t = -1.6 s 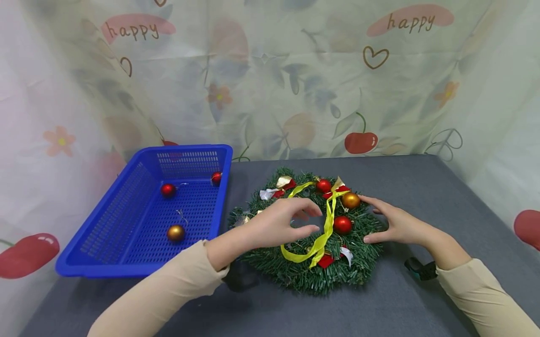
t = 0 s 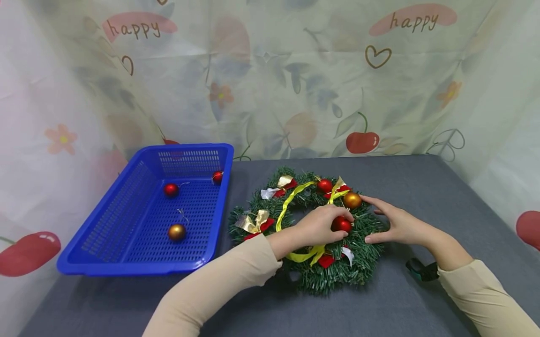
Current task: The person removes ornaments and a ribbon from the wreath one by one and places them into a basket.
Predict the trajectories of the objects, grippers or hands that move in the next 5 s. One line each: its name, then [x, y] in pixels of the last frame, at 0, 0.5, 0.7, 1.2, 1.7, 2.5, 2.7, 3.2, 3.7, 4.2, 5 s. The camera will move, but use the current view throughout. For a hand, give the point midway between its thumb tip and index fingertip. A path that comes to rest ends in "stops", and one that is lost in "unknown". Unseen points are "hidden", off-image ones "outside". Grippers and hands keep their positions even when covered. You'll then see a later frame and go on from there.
red ball ornament: [342, 226] [340, 228] [338, 231] [331, 231] [323, 230] [307, 220] [303, 216] [288, 209] [263, 195] [237, 184] [211, 176]
left hand: [347, 226] [346, 229] [344, 233] [336, 234] [329, 233] [312, 221] [308, 218] [292, 210] [268, 195] [242, 183] [215, 175]

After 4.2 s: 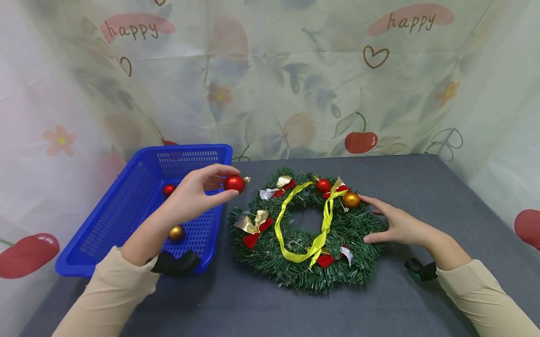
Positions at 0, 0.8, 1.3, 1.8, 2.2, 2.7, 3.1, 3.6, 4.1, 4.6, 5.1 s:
red ball ornament: [235, 184] [208, 177] [197, 176] [194, 179] [194, 182] [195, 188] [181, 235] stops
left hand: [240, 183] [214, 176] [203, 175] [201, 178] [201, 180] [203, 187] [204, 188] [220, 177] [288, 186] [321, 187] [330, 182]

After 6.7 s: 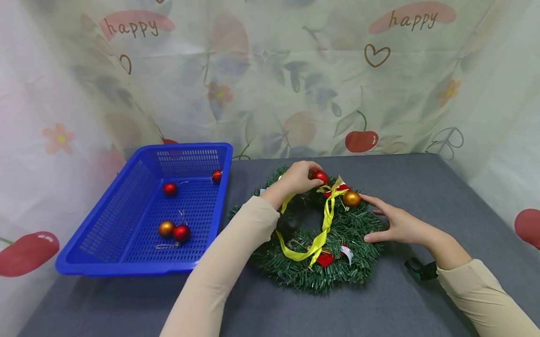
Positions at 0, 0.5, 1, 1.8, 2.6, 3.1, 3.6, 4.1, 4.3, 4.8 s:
red ball ornament: [320, 178] [312, 172] [306, 171] [297, 183] [277, 186] [251, 178] [228, 173] [204, 173] [201, 174] [199, 176]
left hand: [321, 176] [312, 171] [307, 169] [298, 182] [277, 185] [253, 177] [228, 172] [207, 171] [204, 171] [202, 174]

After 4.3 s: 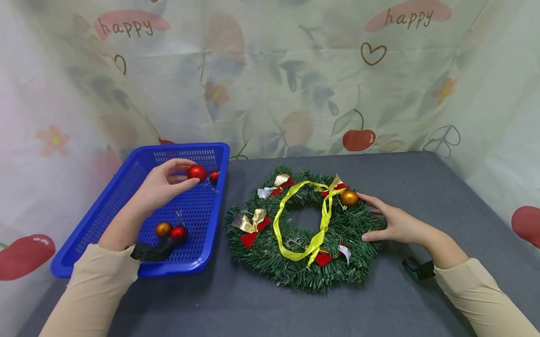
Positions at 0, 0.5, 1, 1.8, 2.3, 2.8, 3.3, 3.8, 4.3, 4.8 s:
red ball ornament: [197, 174] [195, 176] [193, 180] [205, 208] stops
left hand: [200, 171] [198, 175] [197, 178] [201, 179] [244, 183] [301, 203] [339, 204] [352, 198] stops

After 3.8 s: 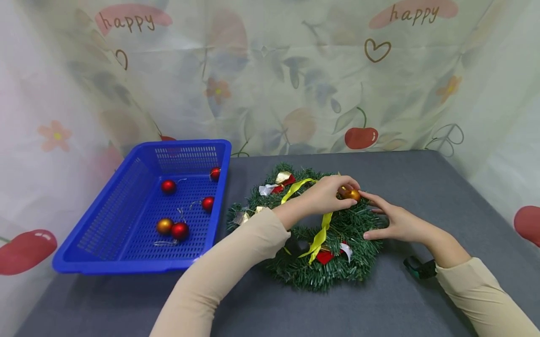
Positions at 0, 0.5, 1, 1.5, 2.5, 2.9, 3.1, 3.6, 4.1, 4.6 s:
gold ball ornament: [351, 194] [353, 195] [353, 194] [356, 191] [335, 193] [318, 191] [308, 189] [283, 186] [260, 181] [237, 171]
left hand: [354, 196] [352, 196] [352, 195] [353, 192] [332, 193] [318, 190] [309, 189] [285, 185] [263, 181] [242, 171]

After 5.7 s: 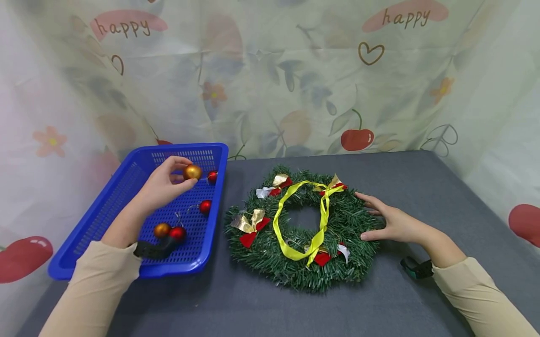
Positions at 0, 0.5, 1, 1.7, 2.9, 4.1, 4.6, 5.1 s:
gold ball ornament: [192, 173] [193, 179] [193, 183] [201, 228] stops
left hand: [197, 172] [197, 178] [198, 182] [215, 181] [316, 244] [316, 244] [314, 237] [308, 222]

